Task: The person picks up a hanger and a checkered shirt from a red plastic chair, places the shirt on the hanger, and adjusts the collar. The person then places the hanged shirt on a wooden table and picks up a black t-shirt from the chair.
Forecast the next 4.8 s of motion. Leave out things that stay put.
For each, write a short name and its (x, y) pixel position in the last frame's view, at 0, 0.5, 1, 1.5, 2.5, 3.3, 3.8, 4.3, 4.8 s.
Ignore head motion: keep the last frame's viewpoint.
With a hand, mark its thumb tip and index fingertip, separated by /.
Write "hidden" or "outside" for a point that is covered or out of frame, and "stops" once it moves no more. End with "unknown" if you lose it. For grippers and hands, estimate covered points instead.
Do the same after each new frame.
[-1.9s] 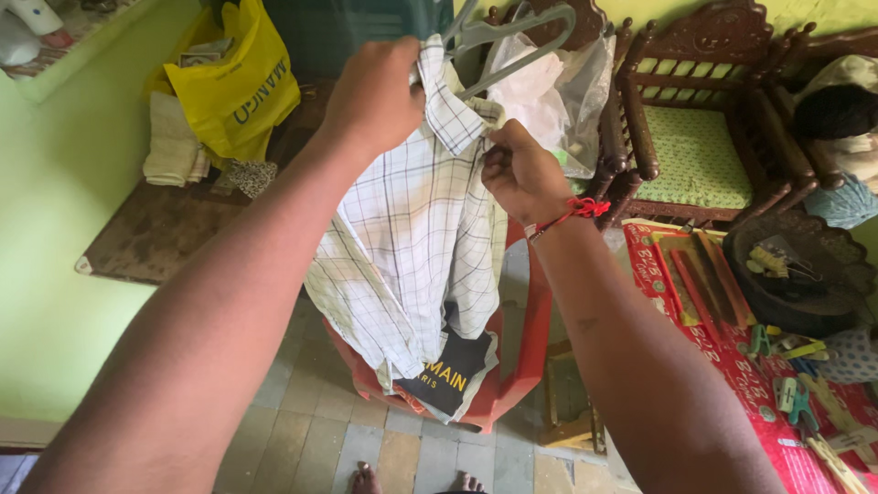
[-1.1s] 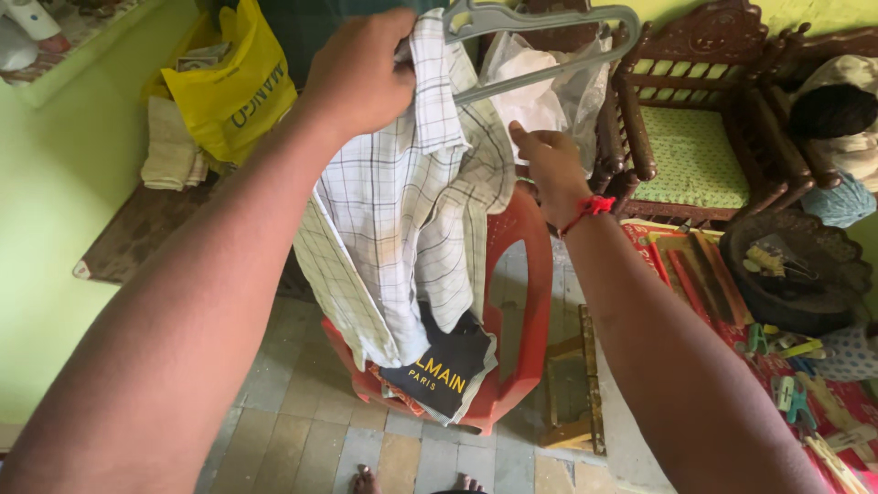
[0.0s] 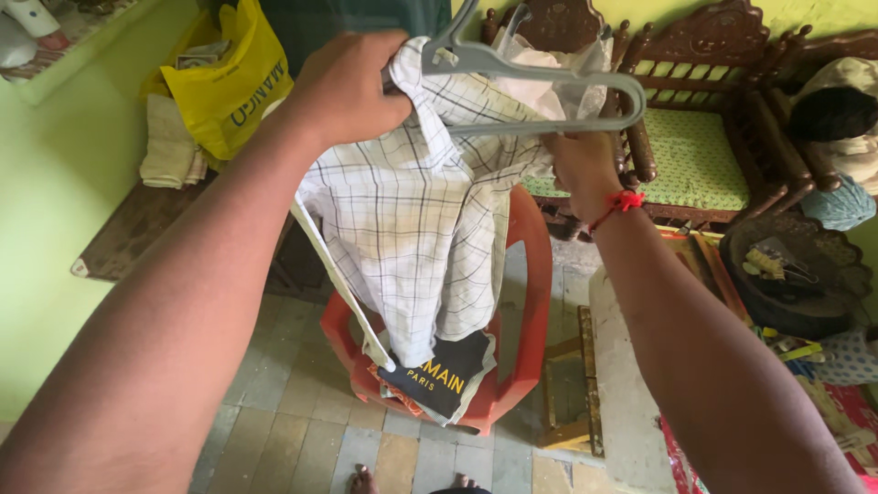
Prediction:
white checkered shirt: (418, 213) (429, 220) (444, 215) (438, 222) (418, 223) (427, 222) stops
grey plastic hanger: (466, 66) (455, 80) (450, 79) (439, 88) (441, 97) (433, 86) (430, 92) (439, 111) (446, 89)
left hand: (406, 95)/(408, 67) (386, 103)/(396, 87) (369, 105)/(378, 88) (380, 99)/(391, 81) (403, 99)/(396, 76) (397, 99)/(390, 79) (393, 105)/(388, 86) (398, 119)/(401, 104) (411, 109)/(413, 84)
right hand: (541, 134)/(542, 137) (565, 126)/(551, 107) (604, 105)/(582, 91) (619, 77)/(584, 113) (566, 156)/(558, 152) (582, 143)/(585, 149) (588, 139)/(588, 138) (528, 120)/(534, 104) (509, 95)/(534, 51)

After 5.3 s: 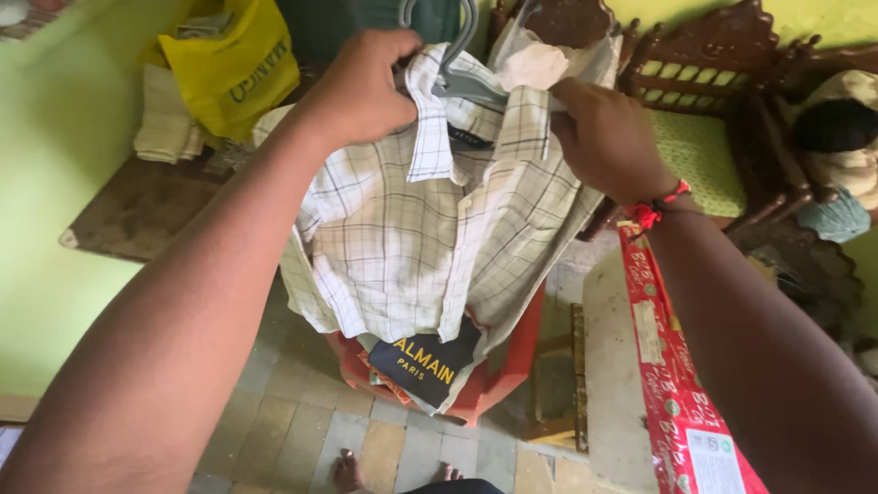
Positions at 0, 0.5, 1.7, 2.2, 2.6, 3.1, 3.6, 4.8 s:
white checkered shirt: (432, 220) (446, 220) (457, 219) (465, 216) (462, 205) (456, 207) (453, 233) (393, 251)
grey plastic hanger: (460, 85) (483, 74) (494, 77) (519, 76) (546, 55) (524, 72) (485, 89) (413, 114)
left hand: (427, 95)/(429, 69) (346, 122)/(325, 95) (411, 66)/(410, 66) (399, 69)/(372, 67) (318, 90)/(324, 59) (313, 63)/(329, 35) (392, 130)/(388, 98) (363, 131)/(328, 154)
right hand: (556, 115)/(552, 96) (596, 112)/(604, 98) (598, 130)/(606, 124) (633, 127)/(635, 121) (645, 118)/(651, 118) (629, 130)/(633, 127) (600, 135)/(604, 125) (499, 189)/(515, 171)

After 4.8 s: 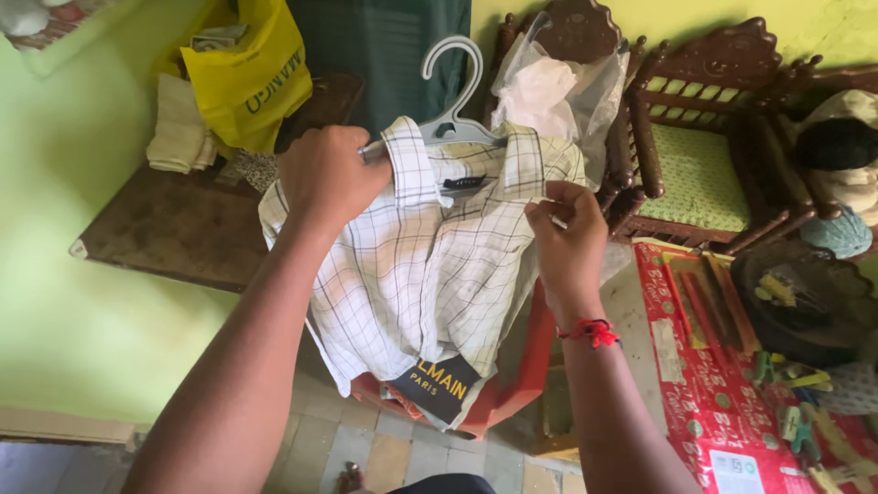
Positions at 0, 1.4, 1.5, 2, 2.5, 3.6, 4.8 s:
white checkered shirt: (425, 268) (386, 254) (387, 254) (399, 249) (405, 256) (416, 260) (416, 259)
grey plastic hanger: (450, 130) (427, 123) (427, 119) (433, 119) (440, 124) (445, 132) (445, 131)
left hand: (399, 147)/(363, 170) (372, 147)/(342, 167) (372, 147)/(343, 167) (379, 146)/(347, 170) (384, 151)/(351, 173) (394, 154)/(361, 179) (395, 155)/(364, 181)
right hand: (532, 206)/(548, 188) (438, 211)/(437, 191) (418, 209)/(437, 186) (454, 195)/(459, 187) (453, 206)/(469, 179) (469, 206)/(475, 200) (472, 212)/(487, 192)

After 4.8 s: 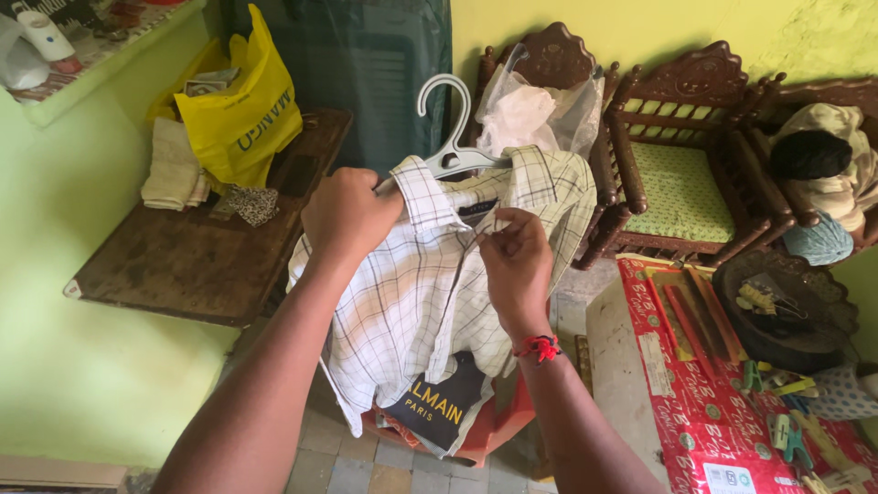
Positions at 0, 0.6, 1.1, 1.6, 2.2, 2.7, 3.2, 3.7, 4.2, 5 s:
white checkered shirt: (429, 285) (429, 282) (426, 281) (373, 285) (214, 270) (119, 226) (122, 205) (123, 174) (134, 170) (145, 202)
grey plastic hanger: (453, 161) (450, 157) (447, 155) (396, 134) (236, 117) (165, 69) (132, 71) (151, 47) (139, 50) (133, 114)
left hand: (405, 185)/(376, 212) (401, 184)/(370, 210) (398, 181)/(365, 208) (329, 164)/(284, 191) (172, 162)/(140, 145) (37, 145)/(10, 131) (5, 132)/outside (83, 160)/(18, 144) (108, 167)/(86, 150) (120, 175)/(105, 167)
right hand: (482, 237)/(496, 217) (492, 229)/(518, 209) (496, 221)/(493, 212) (522, 174)/(527, 116) (375, 131)/(357, 104) (302, 107)/(287, 87) (243, 109)/(233, 89) (218, 81)/(212, 66) (217, 101)/(218, 89) (189, 152)/(199, 148)

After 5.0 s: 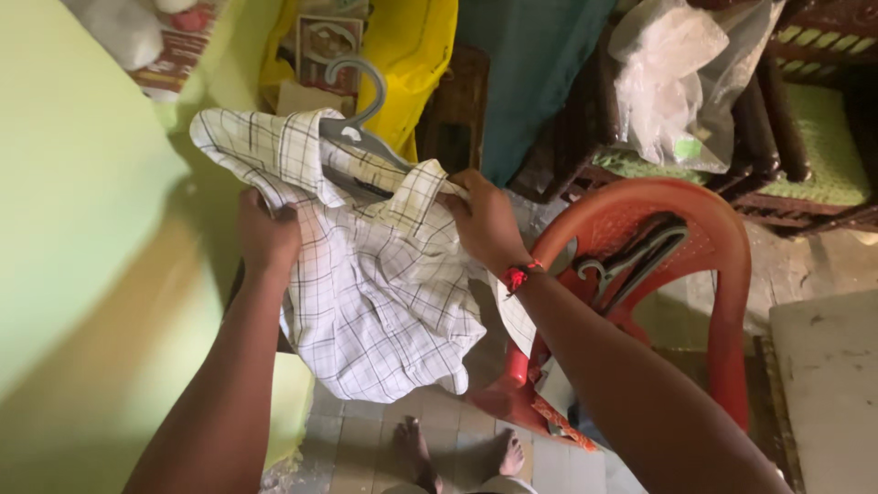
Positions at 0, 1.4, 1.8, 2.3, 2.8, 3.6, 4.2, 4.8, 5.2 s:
white checkered shirt: (370, 268) (393, 302) (394, 301) (392, 296) (373, 295) (350, 291) stops
grey plastic hanger: (357, 137) (400, 226) (398, 222) (399, 220) (390, 219) (380, 212) stops
left hand: (291, 205)/(266, 194) (370, 241)/(337, 208) (383, 240)/(351, 213) (392, 243)/(363, 219) (437, 252)/(411, 228) (558, 286)/(543, 261) (561, 297)/(544, 272) (564, 301)/(549, 290) (559, 320)/(545, 304)
right hand: (442, 197)/(450, 186) (459, 249)/(450, 213) (464, 253)/(458, 218) (475, 255)/(467, 223) (523, 271)/(519, 244) (626, 325)/(626, 299) (638, 326)/(637, 304) (640, 326)/(644, 301) (637, 339)/(645, 314)

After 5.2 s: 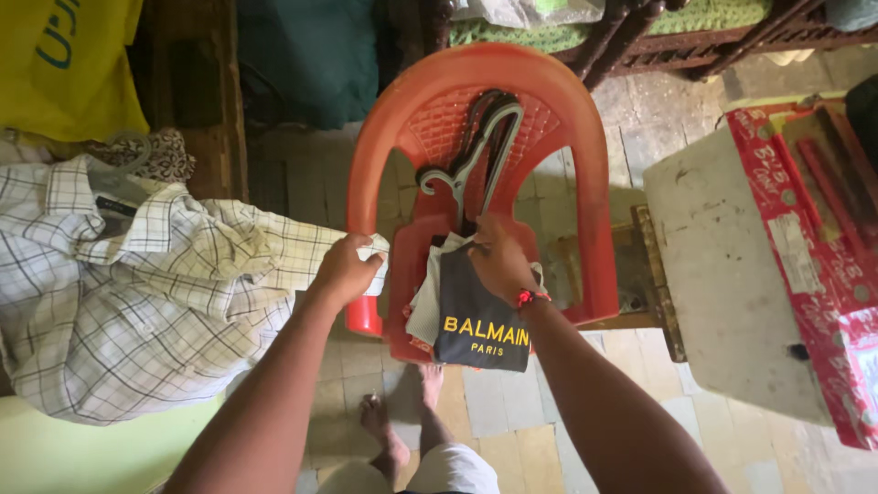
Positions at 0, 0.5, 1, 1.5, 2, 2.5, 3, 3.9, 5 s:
stack of folded clothes with black Balmain t-shirt: (477, 309) (477, 309) (477, 309) (477, 309) (477, 309) (477, 309) (482, 299) (477, 307) (459, 269)
left hand: (382, 258)/(369, 242) (364, 268)/(352, 253) (365, 281)/(351, 263) (388, 281)/(373, 261) (433, 253)/(406, 241) (444, 249)/(423, 249) (436, 263)/(427, 282) (442, 268)/(447, 291) (400, 214)/(414, 234)
right hand: (472, 253)/(478, 220) (442, 266)/(449, 234) (453, 274)/(464, 241) (487, 278)/(502, 256) (499, 268)/(519, 258) (516, 287)/(526, 292) (524, 289)/(515, 293) (527, 307)/(505, 318) (532, 255)/(505, 266)

